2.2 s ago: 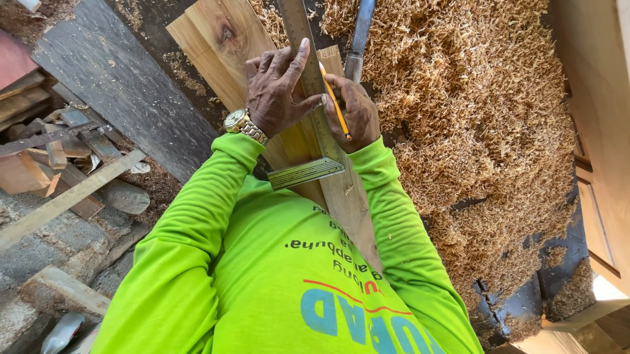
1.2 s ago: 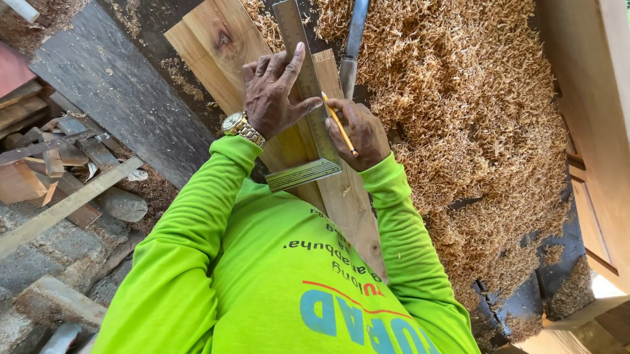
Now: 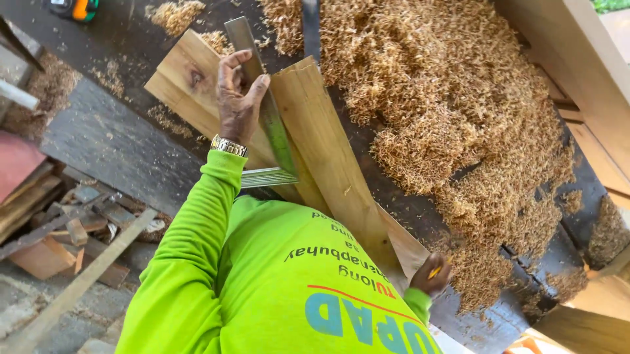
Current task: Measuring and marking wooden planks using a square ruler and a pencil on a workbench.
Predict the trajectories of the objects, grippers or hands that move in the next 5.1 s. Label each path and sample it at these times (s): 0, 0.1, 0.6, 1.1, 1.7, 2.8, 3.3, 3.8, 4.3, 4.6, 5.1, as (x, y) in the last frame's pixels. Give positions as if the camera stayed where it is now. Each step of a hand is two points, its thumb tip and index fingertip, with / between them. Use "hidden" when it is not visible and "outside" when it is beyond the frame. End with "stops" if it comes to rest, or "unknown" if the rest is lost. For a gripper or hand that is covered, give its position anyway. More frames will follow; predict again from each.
metal try square: (268, 116) (265, 114) (256, 105) (297, 92) (341, 94) (359, 82) (364, 56) (360, 75) (328, 149) (316, 193) (307, 211)
yellow pencil: (434, 272) (422, 296) hidden hidden hidden (354, 250) (351, 209) (360, 260) (309, 268) (291, 261) (289, 253)
long wooden plank with stepped edge: (335, 177) (332, 176) (309, 176) (294, 173) (324, 165) (397, 140) (389, 122) (375, 215) stops
left hand: (266, 75)/(248, 54) (265, 73)/(250, 53) (258, 65)/(245, 42) (317, 48)/(316, 25) (350, 69)/(364, 60) (411, 64)/(399, 65) (421, 28)/(416, 22) (442, 45)/(427, 62) (362, 102)/(357, 109) (346, 163)/(344, 162) (316, 202)/(346, 174)
right hand: (435, 254)/(441, 253) (423, 278)/(429, 282) (407, 316)/(414, 333) (345, 317)/(338, 325) (325, 302)/(301, 311) (352, 233)/(349, 243) (352, 191)/(350, 202) (368, 246)/(366, 240) (315, 252)/(301, 251) (290, 249)/(286, 241) (280, 241)/(279, 237)

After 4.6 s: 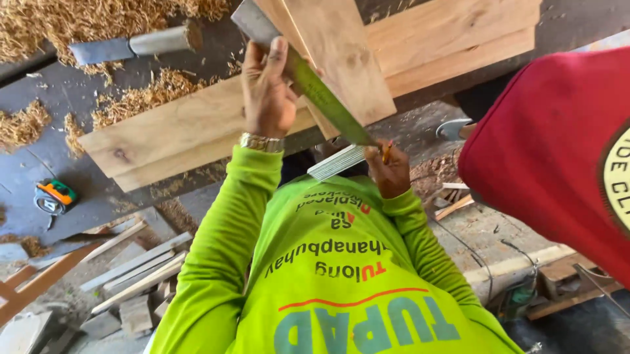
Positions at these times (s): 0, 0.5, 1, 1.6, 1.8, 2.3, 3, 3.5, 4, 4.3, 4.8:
metal try square: (317, 90) (339, 108) (338, 104) (333, 100) (333, 99) (332, 98) (333, 100) stops
yellow pencil: (387, 152) (380, 147) (379, 145) (376, 145) (376, 145) (374, 147) stops
left hand: (278, 40)/(281, 39) (332, 92)/(302, 41) (350, 129)/(323, 58) (346, 129)/(318, 58) (346, 129)/(318, 58) (345, 130)/(319, 58) (344, 130)/(319, 59) stops
right hand: (373, 146)/(365, 144) (360, 150)/(356, 148) (363, 143)/(357, 137) (361, 143)/(355, 136) (360, 143)/(354, 137) (359, 145)/(354, 136) (359, 145)/(353, 138) stops

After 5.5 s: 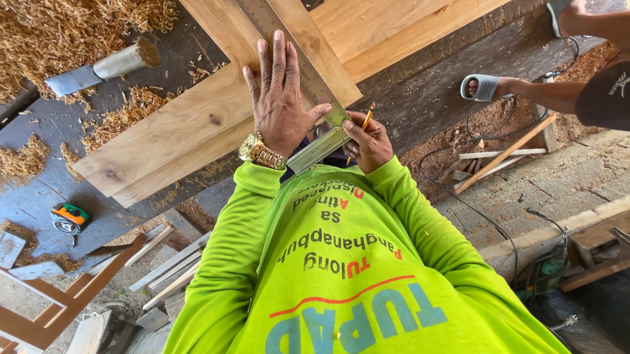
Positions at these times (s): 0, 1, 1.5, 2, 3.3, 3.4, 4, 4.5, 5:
yellow pencil: (364, 126) (397, 120) (375, 127) (372, 127) (344, 98) (343, 96) (371, 127) (366, 127) (341, 96)
right hand: (348, 124)/(341, 118) (407, 103)/(386, 107) (371, 127)/(368, 116) (368, 128)/(365, 115) (339, 98)/(336, 83) (338, 97)/(335, 83) (362, 125)/(359, 116) (363, 130)/(355, 117) (338, 100)/(331, 86)

